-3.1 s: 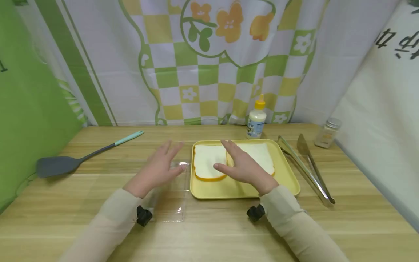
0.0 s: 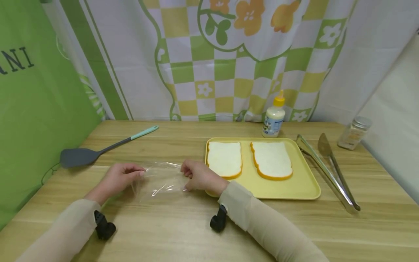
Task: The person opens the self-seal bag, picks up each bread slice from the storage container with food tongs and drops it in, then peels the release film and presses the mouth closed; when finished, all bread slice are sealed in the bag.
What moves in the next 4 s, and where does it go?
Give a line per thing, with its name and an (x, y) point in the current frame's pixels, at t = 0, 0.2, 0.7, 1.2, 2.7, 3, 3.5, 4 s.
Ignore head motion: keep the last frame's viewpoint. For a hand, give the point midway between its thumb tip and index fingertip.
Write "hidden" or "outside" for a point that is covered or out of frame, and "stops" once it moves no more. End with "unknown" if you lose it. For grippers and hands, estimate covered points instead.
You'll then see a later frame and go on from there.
left hand: (149, 172) (149, 165) (155, 167) (153, 160) (153, 168) stops
right hand: (187, 181) (186, 182) (185, 176) (185, 175) (183, 178) (195, 168) (263, 154) (331, 159)

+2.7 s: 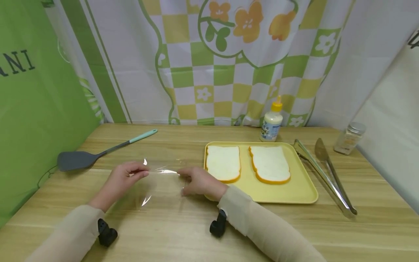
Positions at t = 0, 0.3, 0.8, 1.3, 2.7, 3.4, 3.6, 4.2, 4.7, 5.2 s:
metal food tongs: (326, 175) (326, 175) (326, 175) (326, 175) (324, 171) (296, 165) (284, 166) (259, 166) (258, 165) (253, 154)
right hand: (182, 181) (194, 171) (262, 157) (328, 163) (332, 172) (302, 168) (289, 168) (266, 166) (264, 165) (260, 157)

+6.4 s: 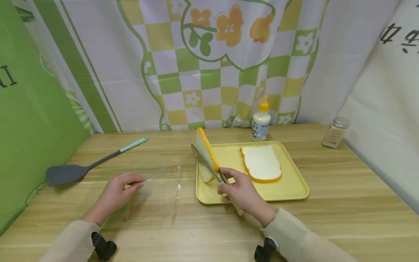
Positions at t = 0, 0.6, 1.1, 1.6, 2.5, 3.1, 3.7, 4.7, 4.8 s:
clear self-seal plastic bag: (145, 191) (147, 192) (155, 192) (157, 190) (161, 191) (161, 191) (166, 192) (172, 193) (172, 192)
white bread slice with orange crust: (207, 156) (227, 156) (225, 159) (227, 157) (217, 159) (208, 180) (200, 192) (192, 184) (192, 184)
metal food tongs: (217, 175) (244, 167) (250, 170) (254, 171) (253, 174) (245, 191) (237, 198) (224, 192) (224, 193)
left hand: (149, 182) (150, 182) (160, 179) (163, 178) (168, 176) (169, 177) (175, 179) (181, 178) (183, 176)
right hand: (221, 175) (254, 171) (258, 174) (264, 173) (264, 179) (255, 193) (246, 200) (234, 196) (233, 195)

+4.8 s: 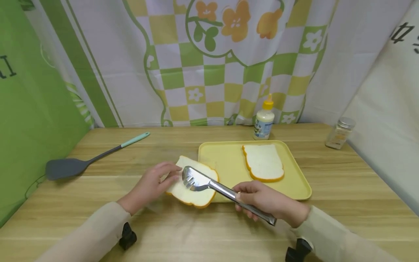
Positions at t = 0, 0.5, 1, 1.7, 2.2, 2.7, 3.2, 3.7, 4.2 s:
clear self-seal plastic bag: (174, 190) (180, 189) (183, 189) (190, 189) (190, 190) (185, 189) (185, 188) (190, 190) (190, 191)
white bread slice with orange crust: (193, 182) (195, 181) (197, 174) (184, 178) (178, 178) (169, 173) (174, 170) (174, 170) (173, 175)
metal food tongs: (226, 192) (226, 193) (224, 189) (216, 193) (211, 193) (203, 191) (207, 189) (205, 189) (202, 192)
left hand: (185, 174) (192, 177) (195, 176) (204, 173) (205, 176) (211, 177) (201, 175) (201, 174) (196, 173)
right hand: (235, 195) (234, 197) (232, 193) (222, 197) (219, 197) (212, 194) (214, 195) (211, 193) (207, 195)

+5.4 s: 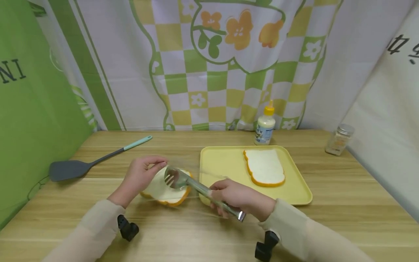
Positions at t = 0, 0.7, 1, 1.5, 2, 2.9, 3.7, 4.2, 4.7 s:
white bread slice with orange crust: (264, 167) (264, 167) (264, 167) (264, 167) (264, 167) (255, 159) (249, 156) (251, 147) (238, 174)
metal food tongs: (202, 191) (254, 183) (288, 172) (312, 175) (307, 173) (281, 160) (270, 175) (279, 169) (275, 194)
left hand: (171, 162) (165, 161) (163, 160) (161, 164) (162, 166) (162, 167) (163, 166) (165, 165) (169, 168)
right hand: (210, 195) (263, 185) (294, 176) (320, 178) (314, 177) (287, 166) (278, 182) (287, 177) (284, 198)

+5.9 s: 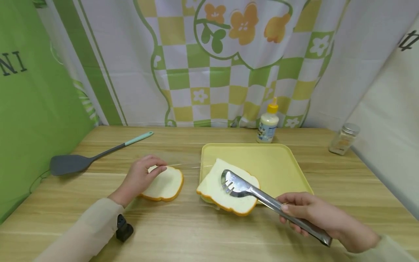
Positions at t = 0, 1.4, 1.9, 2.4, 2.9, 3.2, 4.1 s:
clear self-seal plastic bag: (177, 182) (182, 185) (185, 187) (185, 188) (186, 190) (186, 190) (189, 193)
white bread slice with orange crust: (228, 187) (208, 190) (198, 190) (203, 188) (193, 190) (189, 189) (180, 190)
metal food tongs: (270, 203) (249, 198) (235, 195) (242, 194) (233, 194) (229, 193) (220, 192)
left hand: (170, 166) (175, 168) (179, 170) (180, 170) (180, 171) (181, 171) (185, 173)
right hand: (279, 206) (257, 201) (246, 198) (251, 197) (242, 197) (239, 197) (229, 195)

